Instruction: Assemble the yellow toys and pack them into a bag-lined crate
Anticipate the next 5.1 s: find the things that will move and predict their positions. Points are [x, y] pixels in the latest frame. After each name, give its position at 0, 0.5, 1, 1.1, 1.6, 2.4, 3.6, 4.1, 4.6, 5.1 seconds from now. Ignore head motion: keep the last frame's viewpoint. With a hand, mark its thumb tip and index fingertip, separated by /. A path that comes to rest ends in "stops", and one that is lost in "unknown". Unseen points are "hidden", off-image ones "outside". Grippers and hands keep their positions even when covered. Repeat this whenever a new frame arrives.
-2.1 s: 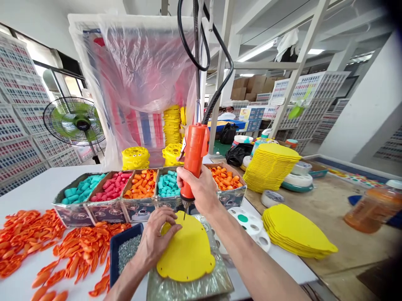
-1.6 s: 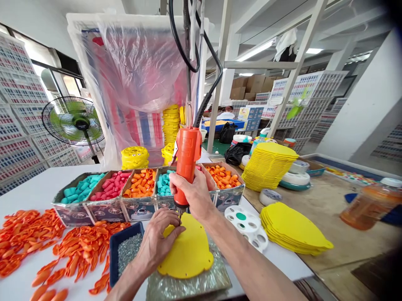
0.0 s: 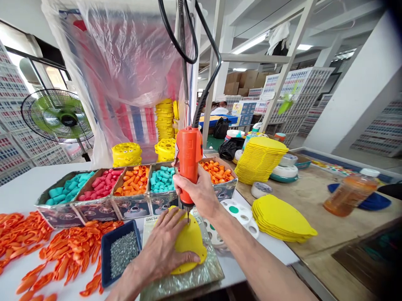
orange electric screwdriver: [189, 164] [201, 167] [199, 169] [199, 169] [200, 168] [200, 171] stops
right hand: [172, 177]/[178, 177] [185, 177]/[189, 178] unknown

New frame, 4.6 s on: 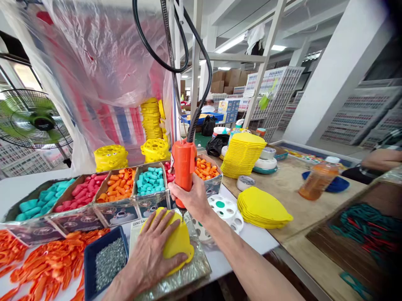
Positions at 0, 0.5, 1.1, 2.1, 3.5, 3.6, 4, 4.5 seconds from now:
left hand: [185, 255]/[181, 223] [185, 255]/[181, 222] [184, 256]/[181, 222] [183, 255]/[181, 222] [177, 221]/[182, 224] stops

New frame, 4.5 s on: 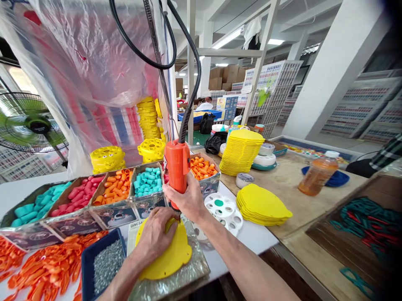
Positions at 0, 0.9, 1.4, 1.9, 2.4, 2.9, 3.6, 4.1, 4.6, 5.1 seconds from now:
orange electric screwdriver: [177, 172] [176, 173] [178, 168] [178, 169] [166, 154] [147, 144] [127, 133] stops
left hand: [173, 224]/[180, 222] [172, 225]/[177, 219] [172, 225]/[179, 218] [169, 228]/[177, 225] [161, 236]/[163, 230] [155, 264]/[144, 235] [140, 247]/[138, 231] [140, 237]/[145, 228] stops
right hand: [161, 187]/[169, 184] [161, 189]/[169, 187] [162, 185]/[169, 181] [163, 187]/[169, 180] [152, 181]/[159, 173] [142, 175]/[146, 165] [171, 220]/[167, 206] [175, 231]/[171, 216] stops

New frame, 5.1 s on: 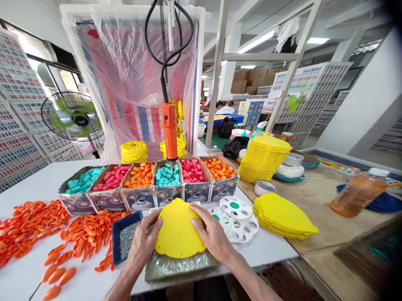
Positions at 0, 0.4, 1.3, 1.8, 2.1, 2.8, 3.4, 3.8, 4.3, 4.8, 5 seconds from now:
left hand: [162, 219]/[163, 211] [143, 225]/[145, 221] [133, 227]/[133, 235] [145, 223]/[144, 234] [164, 227]/[163, 238] [167, 231]/[164, 249] [163, 233]/[165, 248] [162, 233]/[164, 246] [163, 234]/[165, 246] stops
right hand: [193, 219]/[189, 208] [194, 218]/[190, 209] [195, 217]/[190, 209] [192, 217]/[188, 207] [163, 241]/[159, 230] [172, 233]/[169, 237] [169, 236]/[164, 239] [165, 237]/[163, 241] [166, 239]/[164, 242] stops

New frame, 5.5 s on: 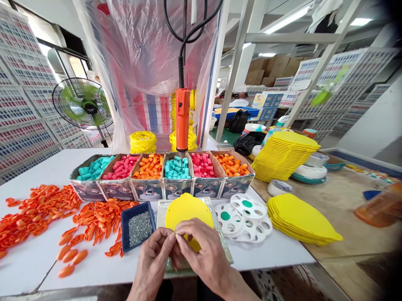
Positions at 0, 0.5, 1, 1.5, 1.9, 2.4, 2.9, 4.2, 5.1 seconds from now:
left hand: [178, 234]/[178, 247] [176, 232]/[177, 248] [172, 230]/[173, 243] [174, 234]/[177, 243] [170, 233]/[171, 237] [169, 231]/[171, 244] [162, 232]/[164, 248] [161, 238]/[163, 254] [158, 227]/[162, 244]
right hand: [179, 236]/[176, 239] [180, 239]/[176, 240] [176, 246]/[171, 246] [181, 237]/[178, 239] [184, 232]/[181, 234] [175, 210]/[173, 214] [172, 210]/[173, 214] [170, 208]/[170, 213] [192, 158]/[204, 141]

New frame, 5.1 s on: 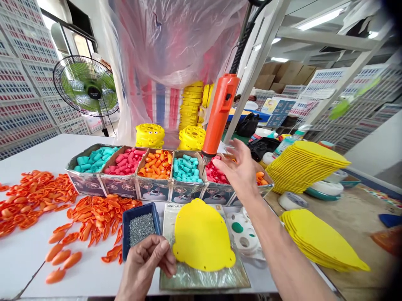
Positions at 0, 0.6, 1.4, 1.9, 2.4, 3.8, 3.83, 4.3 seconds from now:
orange electric screwdriver: [219, 116] [232, 110] [238, 156] [243, 161] [273, 173] [272, 204] [271, 204] [283, 182]
yellow plastic toy: [202, 237] [205, 238] [209, 242] [211, 243] [207, 236] [206, 234] [206, 234] [209, 237]
left hand: [169, 240]/[172, 260] [186, 247]/[188, 257] [207, 243]/[202, 244] [211, 245]/[206, 246] [210, 239]/[211, 245] [217, 245]/[218, 247] [217, 245]/[218, 247] [218, 246]/[218, 251]
right hand: [213, 160]/[228, 142] [206, 147]/[205, 131] [212, 183]/[211, 179] [213, 186]/[217, 187] [243, 192]/[241, 196] [237, 224]/[236, 216] [237, 224]/[235, 215] [249, 201]/[242, 191]

